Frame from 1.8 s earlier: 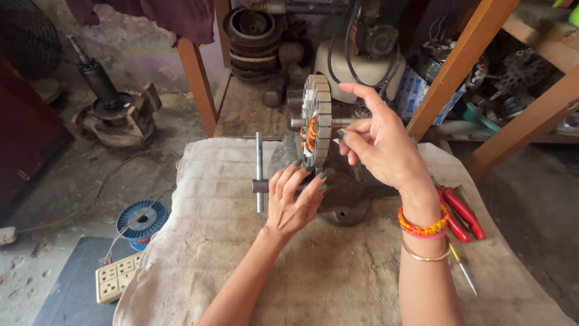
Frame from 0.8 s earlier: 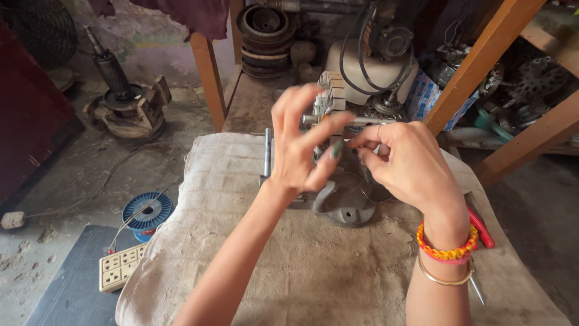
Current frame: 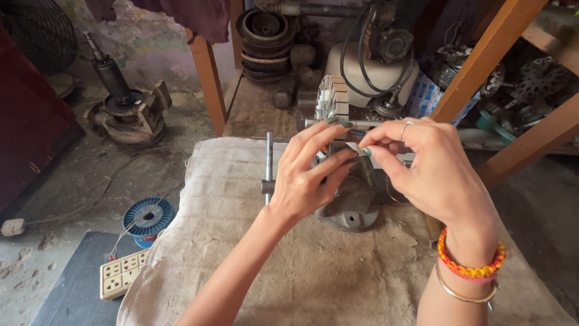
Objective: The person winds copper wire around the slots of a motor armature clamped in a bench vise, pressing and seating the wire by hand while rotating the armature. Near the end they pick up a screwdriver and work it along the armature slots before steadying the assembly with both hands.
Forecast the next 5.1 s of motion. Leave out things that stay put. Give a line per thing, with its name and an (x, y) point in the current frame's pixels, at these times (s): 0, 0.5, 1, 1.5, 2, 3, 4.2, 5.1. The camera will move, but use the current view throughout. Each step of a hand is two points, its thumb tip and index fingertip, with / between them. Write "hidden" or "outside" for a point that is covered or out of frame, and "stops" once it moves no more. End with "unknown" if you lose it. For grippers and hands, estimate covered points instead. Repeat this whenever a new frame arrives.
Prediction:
slotted motor armature: (333, 107) (335, 118) (332, 115) (333, 115) (333, 115) stops
thin copper wire: (359, 153) (350, 134) (369, 152) (357, 140) (350, 134) (342, 116) (351, 118) (353, 146)
left hand: (345, 165)/(350, 154) (330, 150)/(329, 139) (356, 176)/(365, 157) (344, 160)/(337, 146) (339, 155)/(334, 147) (329, 147)/(327, 142) (302, 136)/(326, 120) (327, 175)/(326, 143)
right hand: (372, 149)/(366, 138) (371, 127)/(365, 120) (383, 152)/(380, 141) (375, 135)/(374, 126) (364, 123)/(360, 116) (355, 116)/(354, 110) (361, 116)/(358, 110) (358, 147)/(353, 141)

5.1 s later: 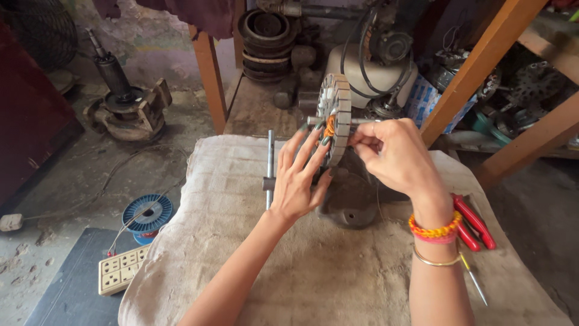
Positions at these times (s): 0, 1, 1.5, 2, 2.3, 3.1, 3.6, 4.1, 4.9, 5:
thin copper wire: (353, 145) (374, 227) (374, 227) (374, 227) (374, 227) hidden hidden hidden hidden hidden
yellow-handled screwdriver: (465, 262) (427, 184) (451, 196) (480, 152) (437, 153) (383, 188) (417, 157) (436, 178) (445, 163) (447, 155)
left hand: (327, 174)/(326, 143) (294, 192)/(299, 162) (293, 191)/(298, 161) (295, 191)/(301, 161) (296, 195)/(302, 164) (339, 135)/(323, 81) (340, 135)/(326, 80) (343, 133)/(326, 81) (340, 134)/(324, 79) (338, 135)/(324, 79)
right hand: (358, 146)/(353, 141) (432, 198)/(435, 198) (464, 228)/(469, 227) (400, 124)/(403, 122) (367, 118)/(370, 116) (350, 141)/(353, 133) (359, 127)/(359, 121) (378, 132)/(374, 126) (375, 126)/(374, 121) (373, 125)/(373, 120)

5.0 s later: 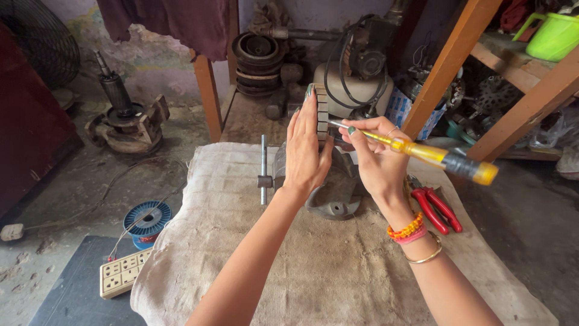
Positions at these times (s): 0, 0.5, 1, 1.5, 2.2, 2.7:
yellow-handled screwdriver: (413, 149) (405, 133) (435, 130) (426, 154) (413, 192) (413, 192)
right hand: (353, 129)/(353, 125) (345, 124)/(344, 123) (414, 165)/(411, 161) (403, 162)/(405, 157) (333, 114)/(331, 120) (335, 112)/(331, 116)

